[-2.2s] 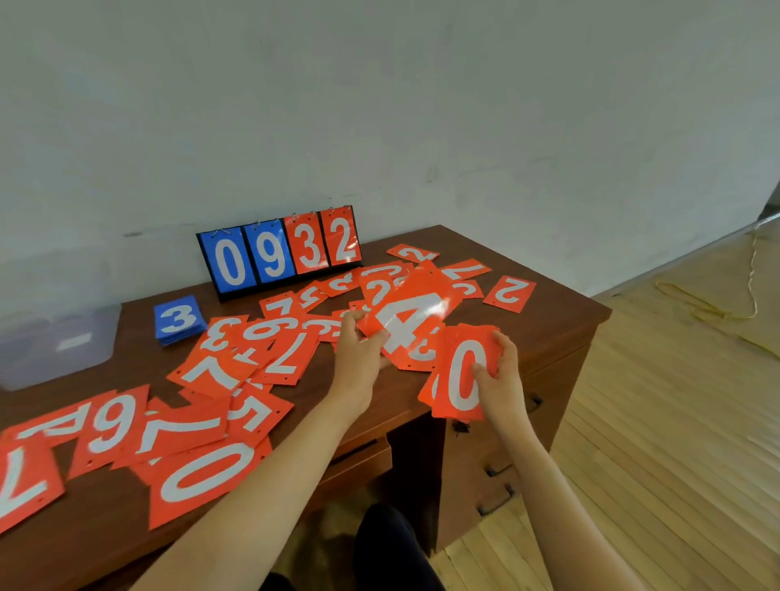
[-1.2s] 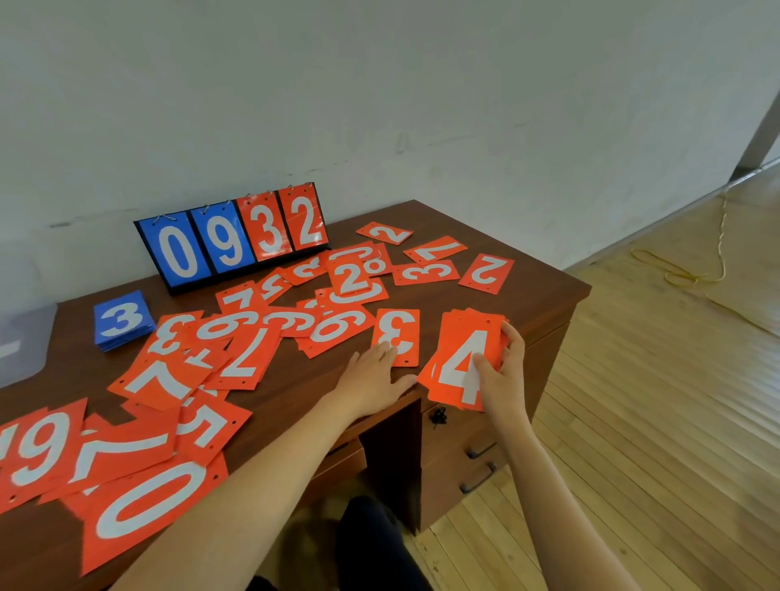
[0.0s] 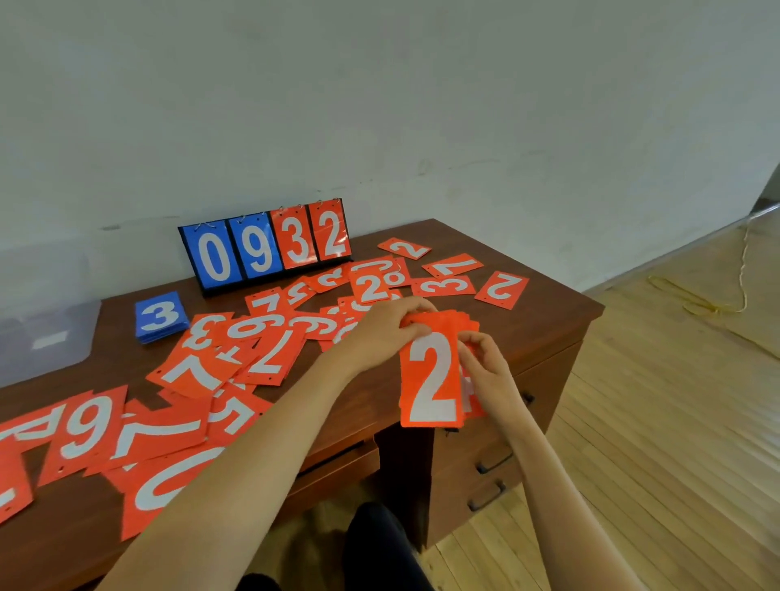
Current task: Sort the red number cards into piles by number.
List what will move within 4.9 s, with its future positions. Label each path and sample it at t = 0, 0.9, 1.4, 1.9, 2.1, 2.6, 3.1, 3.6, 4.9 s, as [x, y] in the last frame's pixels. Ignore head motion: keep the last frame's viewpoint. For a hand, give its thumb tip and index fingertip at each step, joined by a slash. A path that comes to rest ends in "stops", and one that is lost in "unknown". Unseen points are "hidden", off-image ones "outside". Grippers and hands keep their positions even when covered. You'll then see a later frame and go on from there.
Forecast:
stack of red number cards: [448, 366] [521, 333] [493, 328] [478, 360] [463, 357] [426, 368] [431, 360] [422, 358] [379, 353]
red card with 3 and 2 on its sides: [431, 377] [524, 337] [494, 332] [480, 365] [466, 364] hidden hidden hidden hidden
red card with 2 and 1 on its sides: [502, 289] [501, 282] [444, 328] [407, 370] [399, 374] [430, 370] [436, 360] [427, 358] hidden
red card with 9: [346, 330] [346, 330] [346, 330] [346, 330] [346, 330] [346, 330] [367, 334] [358, 334] [382, 357]
left hand: [432, 322]/[437, 308] [476, 305]/[498, 290] [455, 372]/[444, 344] [386, 356]/[393, 344] [379, 317]/[390, 309] [412, 318]/[416, 308] [372, 351]/[360, 325] [346, 323]/[349, 322] [366, 336]/[334, 313]
right hand: [455, 344]/[454, 338] [535, 319]/[550, 300] [503, 312]/[520, 292] [486, 338]/[502, 309] [468, 335]/[478, 305] [429, 347]/[444, 321] [439, 340]/[455, 318] [428, 337]/[445, 315] [379, 330]/[398, 306]

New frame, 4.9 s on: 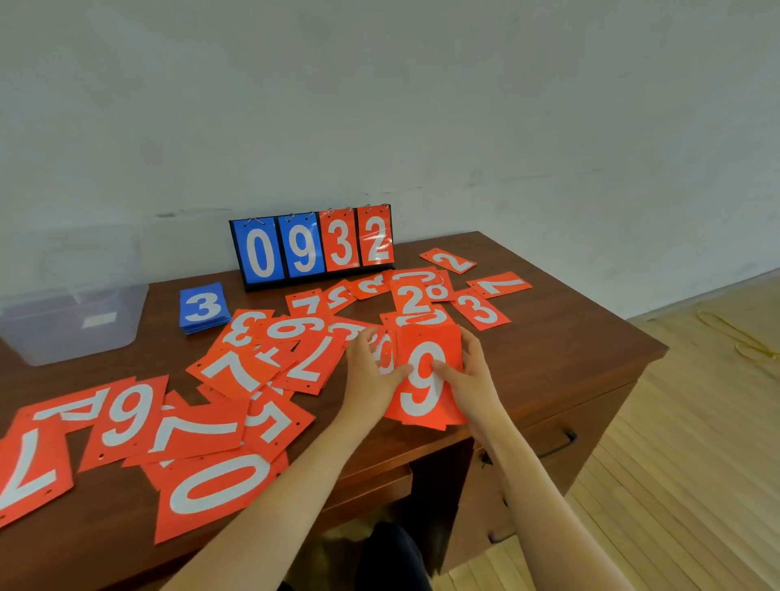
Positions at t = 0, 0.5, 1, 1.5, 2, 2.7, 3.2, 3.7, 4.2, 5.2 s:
stack of red number cards: [425, 375] [418, 346] [405, 340] [396, 354] [360, 370] [334, 385] [352, 389] [339, 372] [381, 357] [373, 357]
red card with 9: [425, 378] [418, 352] [407, 348] [397, 358] hidden hidden hidden hidden hidden hidden
red card with 3 and 2 on its sides: [479, 310] [472, 306] [476, 317] [481, 333] [385, 369] [340, 385] [360, 388] [343, 375] hidden hidden
red card with 0: [381, 352] hidden hidden hidden hidden [417, 378] [423, 379] [411, 377] [384, 356] [375, 354]
red card with 0: [420, 318] [420, 318] [420, 318] [420, 318] [420, 318] [420, 318] [420, 318] [420, 318] [426, 328] [437, 347]
left hand: [414, 356]/[381, 327] [413, 329]/[390, 315] [398, 326]/[392, 310] [390, 348]/[383, 320] [361, 361]/[343, 342] [314, 378]/[307, 352] [335, 378]/[331, 354] [323, 365]/[333, 335] [368, 344]/[361, 326] [351, 347]/[365, 327]
right hand: [429, 351]/[449, 327] [466, 314]/[489, 300] [476, 325]/[478, 323] [493, 346]/[494, 342] [404, 366]/[407, 355] [424, 377]/[431, 381] [420, 391]/[450, 365] [422, 339]/[406, 348] [406, 301]/[408, 286] [426, 349]/[434, 323]

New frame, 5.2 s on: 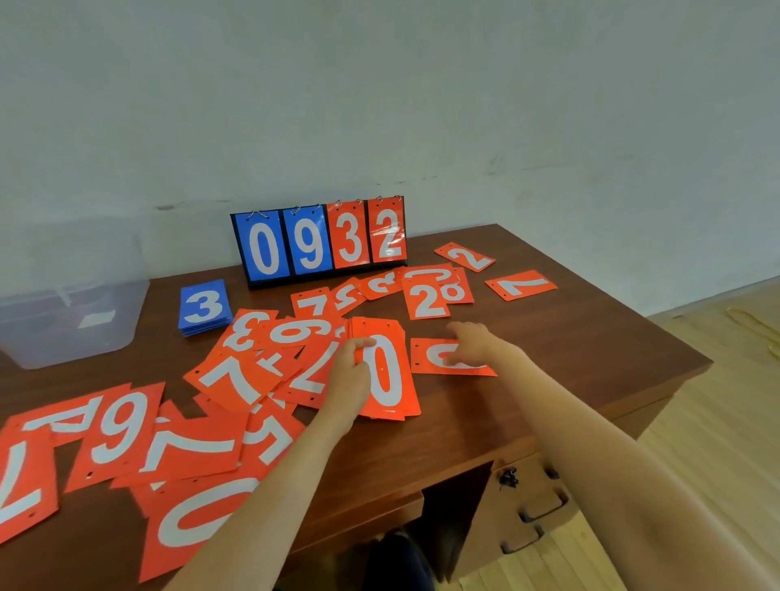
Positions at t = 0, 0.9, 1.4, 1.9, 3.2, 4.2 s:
stack of red number cards: [383, 369] [385, 345] [370, 314] [365, 316] [447, 298] [432, 362]
red card with 0: [452, 356] [393, 349] [373, 315] [368, 318] hidden hidden
red card with 2: [425, 301] [425, 301] [421, 298] [424, 293] [450, 303] [436, 369]
red card with 7: [520, 285] [520, 285] [520, 285] [520, 285] [520, 284] [519, 379]
left hand: [358, 359]/[374, 336] [375, 331]/[368, 316] [352, 305]/[355, 288] [346, 307]/[350, 289] [434, 285]/[436, 273] [414, 346]/[414, 328]
right hand: [441, 359]/[450, 329] [402, 330]/[413, 327] [403, 303]/[447, 282] [432, 292]/[446, 277] [497, 279]/[493, 270] [516, 364]/[527, 356]

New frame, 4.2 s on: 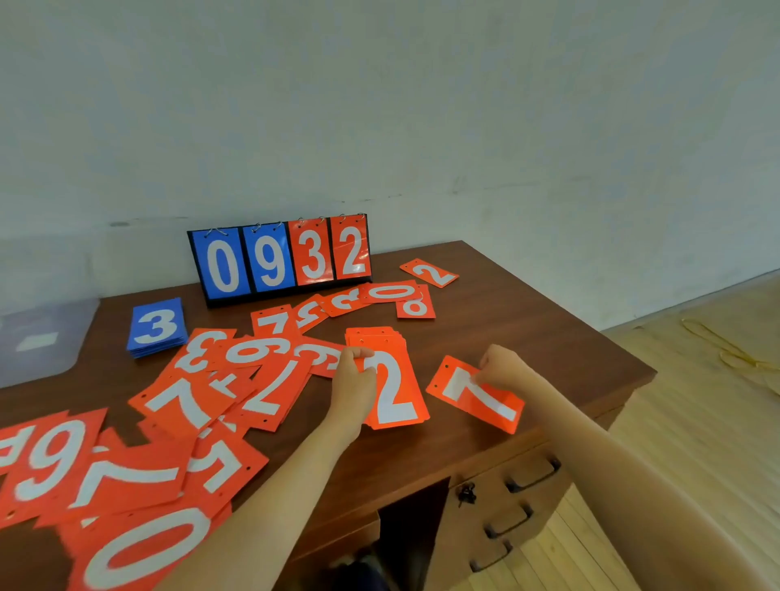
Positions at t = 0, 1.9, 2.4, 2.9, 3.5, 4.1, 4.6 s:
stack of red number cards: [388, 379] hidden [385, 349] [381, 330] [379, 308] [373, 342] [364, 371]
red card with 0: [391, 291] [412, 277] [397, 343] [382, 327] [379, 304] [374, 341] hidden
red card with 2 and 3 on its sides: [429, 273] [429, 273] [429, 273] [429, 273] [426, 272] [448, 308] [395, 362]
right hand: [473, 379]/[484, 370] [419, 267]/[419, 265] [405, 323]/[420, 320] [416, 308]/[423, 302] [418, 279]/[424, 275] [468, 318]/[465, 317] [416, 350]/[417, 345]

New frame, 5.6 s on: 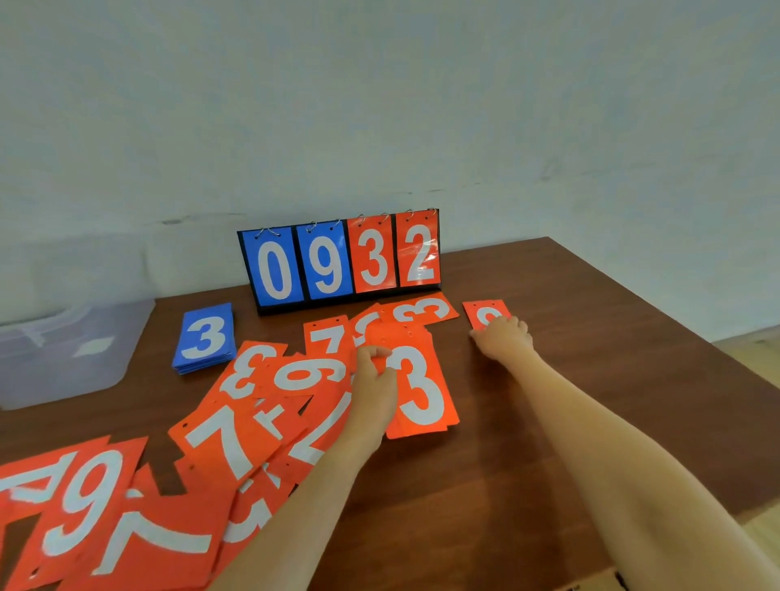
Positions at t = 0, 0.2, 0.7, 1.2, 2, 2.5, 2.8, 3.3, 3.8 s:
stack of red number cards: [412, 380] [410, 384] [386, 446] [366, 478] [353, 368] [350, 368] [356, 399] [372, 476] [341, 485]
red card with 2 and 3 on its sides: [416, 385] [413, 390] [389, 462] hidden hidden hidden hidden hidden hidden
red card with 8 and 9 on its sides: [491, 319] [488, 326] [486, 414] [403, 449] [359, 368] [354, 372] [360, 401] [375, 474] hidden
red card with 3 and 4 on its sides: [420, 311] [420, 311] [420, 311] [420, 311] [411, 312] [427, 319] [486, 357] [484, 439] [355, 484]
left hand: [386, 364]/[387, 346] [384, 367]/[385, 351] [351, 425]/[353, 399] [326, 453]/[325, 428] [332, 350]/[332, 336] [329, 354]/[328, 340] unknown
right hand: [471, 329]/[504, 319] [486, 338]/[499, 333] [494, 411]/[491, 419] [425, 438]/[441, 426] [400, 339]/[409, 304] [417, 332]/[425, 311] [463, 366]/[484, 353] [504, 452]/[501, 441] [369, 439]/[384, 439]

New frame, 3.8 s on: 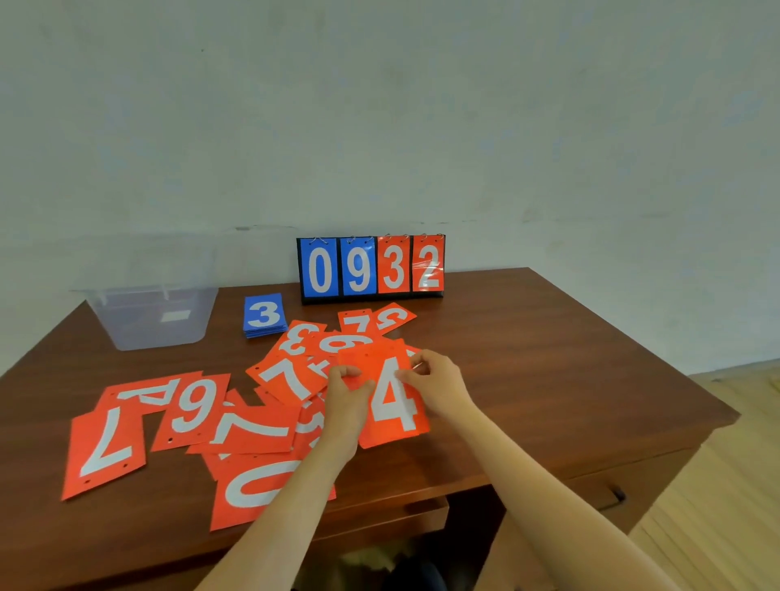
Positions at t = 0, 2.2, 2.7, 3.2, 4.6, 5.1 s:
stack of red number cards: [381, 392] hidden hidden [320, 345] hidden [355, 335]
red card with 7: [356, 323] [356, 323] [371, 314] [388, 303] hidden [357, 339]
red card with 5: [391, 318] [391, 318] [391, 318] [391, 318] [377, 322] [443, 332]
right hand: [401, 366]/[410, 368] [358, 330]/[378, 330] unknown

